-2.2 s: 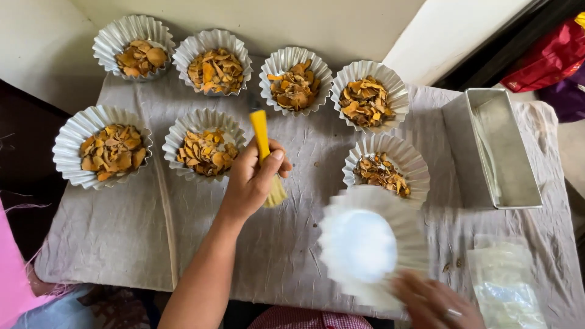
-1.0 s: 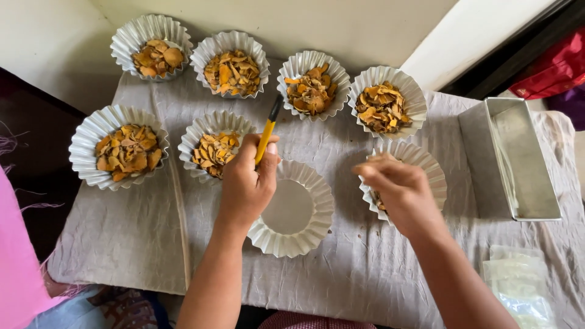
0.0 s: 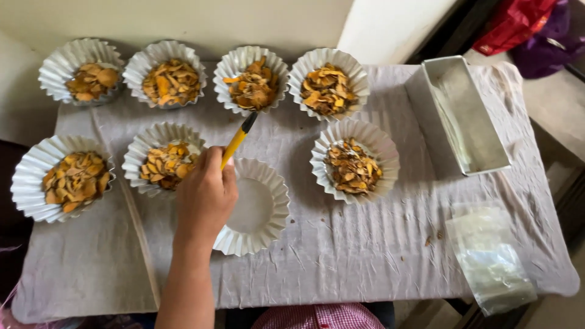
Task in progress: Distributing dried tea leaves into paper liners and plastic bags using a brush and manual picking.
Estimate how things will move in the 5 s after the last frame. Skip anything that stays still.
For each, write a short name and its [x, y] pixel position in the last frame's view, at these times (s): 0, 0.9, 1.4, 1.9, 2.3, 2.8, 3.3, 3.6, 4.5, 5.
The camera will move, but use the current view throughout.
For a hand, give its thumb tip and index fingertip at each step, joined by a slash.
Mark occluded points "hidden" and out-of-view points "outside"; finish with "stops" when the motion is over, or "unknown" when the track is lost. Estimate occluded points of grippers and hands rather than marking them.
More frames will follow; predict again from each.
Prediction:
yellow-handled brush: [232, 149] [236, 162] [237, 164] [237, 164] [229, 158] [223, 160] [223, 228] [284, 236] [478, 221] [441, 211]
empty fluted metal tin: [245, 206] [245, 206] [245, 206] [245, 206] [245, 206] [245, 206] [270, 231] [341, 242] [488, 239] [461, 231]
left hand: [228, 164]/[224, 164] [230, 181]/[222, 169] [231, 181]/[222, 169] [230, 182]/[223, 169] [224, 175]/[219, 168] [223, 166]/[218, 163] [220, 243]/[212, 202] [284, 242]/[291, 225] [444, 230]/[444, 222] [419, 221]/[417, 214]
right hand: [519, 258]/[543, 233] [408, 255]/[431, 227] [432, 257]/[428, 243] [437, 252]/[434, 247] [471, 248]/[470, 244] [383, 187]/[369, 174] [310, 261]/[302, 251] [429, 272]/[439, 250] [412, 296]/[416, 291] [437, 275]/[450, 255]

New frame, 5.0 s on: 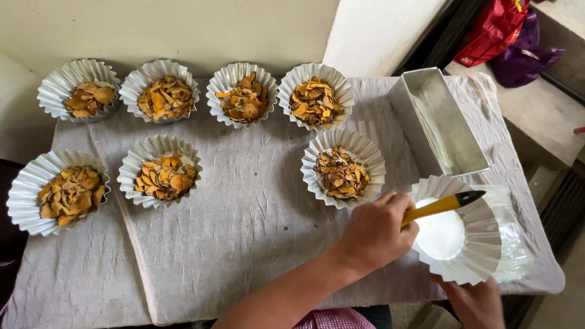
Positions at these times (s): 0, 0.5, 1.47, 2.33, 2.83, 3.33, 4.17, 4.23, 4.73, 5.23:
yellow-handled brush: [431, 209] [424, 221] [235, 180] [445, 259] [156, 189] [143, 163] [141, 156] [135, 166] stops
empty fluted metal tin: [452, 230] [437, 241] stops
fluted metal tin with small dried pieces: [343, 168] [343, 168] [266, 177] [261, 173] stops
stack of clear plastic bags: [508, 233] [508, 233] [508, 233] [508, 233] [508, 233] [508, 233] [508, 233] [491, 230] [515, 237] [461, 115]
left hand: [411, 220]/[409, 214] [402, 230]/[405, 217] [233, 198]/[226, 171] [327, 238]/[330, 219] [181, 210]/[187, 207] [145, 178]/[126, 171] [163, 174]/[151, 160] [166, 174]/[151, 160] [169, 178]/[154, 166] [155, 182]/[147, 173]
right hand: [433, 276]/[444, 255] [476, 256]/[478, 250] [406, 246]/[406, 237] [469, 289]/[471, 285] [344, 270]/[336, 245] [450, 148]/[466, 138] [493, 212]/[530, 215] [484, 218]/[523, 214] [519, 220]/[529, 207] [471, 94]/[475, 87]

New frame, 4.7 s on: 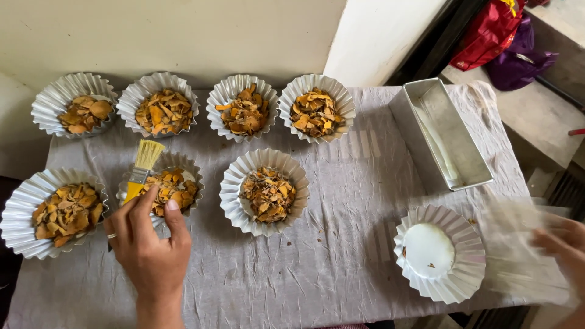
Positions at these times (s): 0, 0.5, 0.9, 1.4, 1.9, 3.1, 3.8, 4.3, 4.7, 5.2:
stack of clear plastic bags: [521, 251] [464, 127] [466, 134] [449, 137] stops
single clear plastic bag: hidden hidden hidden [496, 133] [374, 221] [327, 234] [327, 230] [330, 215] [329, 201] [334, 189]
left hand: [169, 201]/[154, 189] [155, 206]/[146, 197] [165, 204]/[157, 195] [235, 222]/[232, 212] [345, 236]/[348, 205] [332, 247]/[333, 235] [297, 250]/[326, 215] [306, 227]/[318, 227] [293, 210]/[302, 196] [253, 237]/[255, 230]
right hand: [523, 231]/[533, 217] [473, 105]/[476, 97] [486, 99]/[488, 96] [540, 114]/[516, 115] [344, 279]/[422, 177] [302, 252]/[328, 212] [320, 271]/[358, 196] [304, 242]/[323, 194] [304, 230]/[326, 179] [311, 213]/[329, 162]

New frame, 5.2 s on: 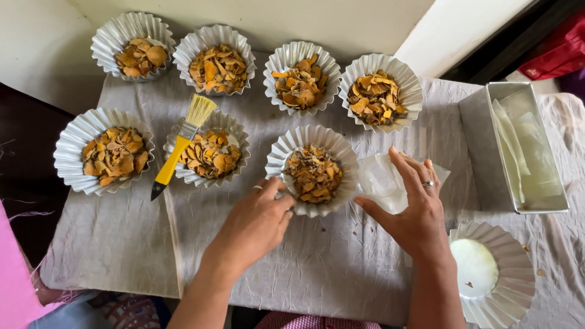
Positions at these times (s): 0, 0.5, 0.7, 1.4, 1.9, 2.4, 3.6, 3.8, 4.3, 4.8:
fluted metal tin with small dried pieces: [312, 171] [336, 186] [344, 182] stops
single clear plastic bag: [391, 183] [398, 184] [402, 184] [396, 186] [392, 185] [389, 185] [416, 182] [411, 176] [399, 182] [389, 187]
left hand: [291, 215]/[293, 208] [325, 216]/[327, 194] [325, 206]/[342, 178] [334, 191]/[338, 175] [346, 187]/[347, 162] [359, 186]/[349, 148] [347, 172]/[350, 154] [349, 190]/[351, 166] [343, 200]/[345, 174] [347, 190]/[348, 164]
right hand: [359, 203]/[392, 153] [363, 202]/[391, 150] [368, 203]/[395, 153] [364, 208]/[388, 157] [352, 204]/[381, 158] [349, 199]/[386, 157] [386, 207]/[433, 153] [380, 202]/[432, 151] [369, 198]/[411, 153] [363, 205]/[399, 156]

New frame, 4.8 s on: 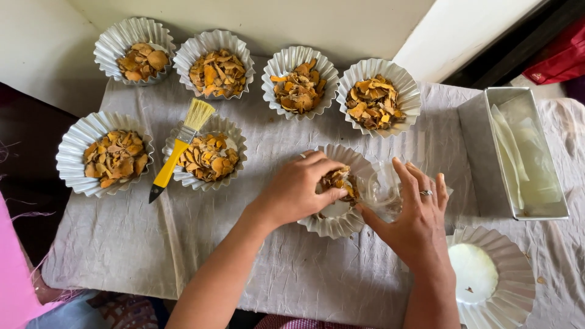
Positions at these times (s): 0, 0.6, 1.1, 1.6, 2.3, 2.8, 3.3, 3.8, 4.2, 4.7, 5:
single clear plastic bag: [386, 192] [372, 193] [370, 193] [378, 191] [406, 181] [405, 185] [391, 190] [387, 193] [377, 194] stops
left hand: [343, 195]/[345, 169] [352, 185]/[356, 162] [349, 181]/[350, 168] [357, 204]/[361, 184] [342, 208]/[356, 192] [317, 202]/[330, 173] [303, 203]/[332, 169] [310, 192]/[330, 178] [337, 184]/[341, 164] [369, 205]/[373, 178] [363, 213]/[355, 185]
right hand: [360, 210]/[395, 162] [346, 209]/[385, 167] [344, 209]/[383, 166] [351, 208]/[395, 166] [378, 196]/[434, 156] [377, 200]/[430, 156] [366, 209]/[403, 160] [363, 211]/[395, 162] [355, 215]/[389, 166] [352, 214]/[385, 168] [353, 215]/[391, 170]

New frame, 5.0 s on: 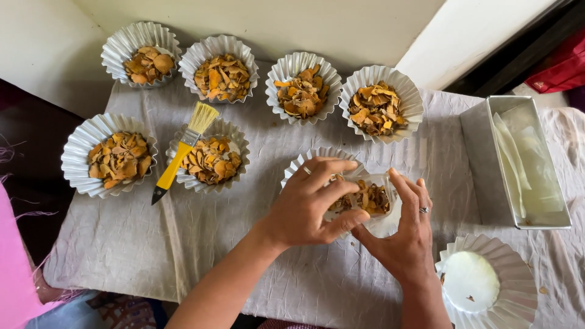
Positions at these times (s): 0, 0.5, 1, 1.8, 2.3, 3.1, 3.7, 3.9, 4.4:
single clear plastic bag: [375, 201] [409, 192] [401, 194] [398, 194] [388, 197] [369, 204] [372, 204] [369, 205] [374, 167]
left hand: [364, 218]/[356, 190] [330, 199]/[356, 195] [294, 216]/[330, 181] [320, 206]/[334, 196] [330, 192]/[331, 192] [363, 199]/[367, 176] [370, 232]/[364, 193] [367, 232]/[370, 198] [328, 179]/[337, 157]
right hand: [353, 220]/[392, 175] [379, 204]/[436, 167] [373, 206]/[426, 169] [371, 206]/[420, 170] [362, 211]/[405, 170] [350, 215]/[383, 175] [350, 215]/[388, 179] [349, 216]/[388, 178] [426, 194]/[443, 166]

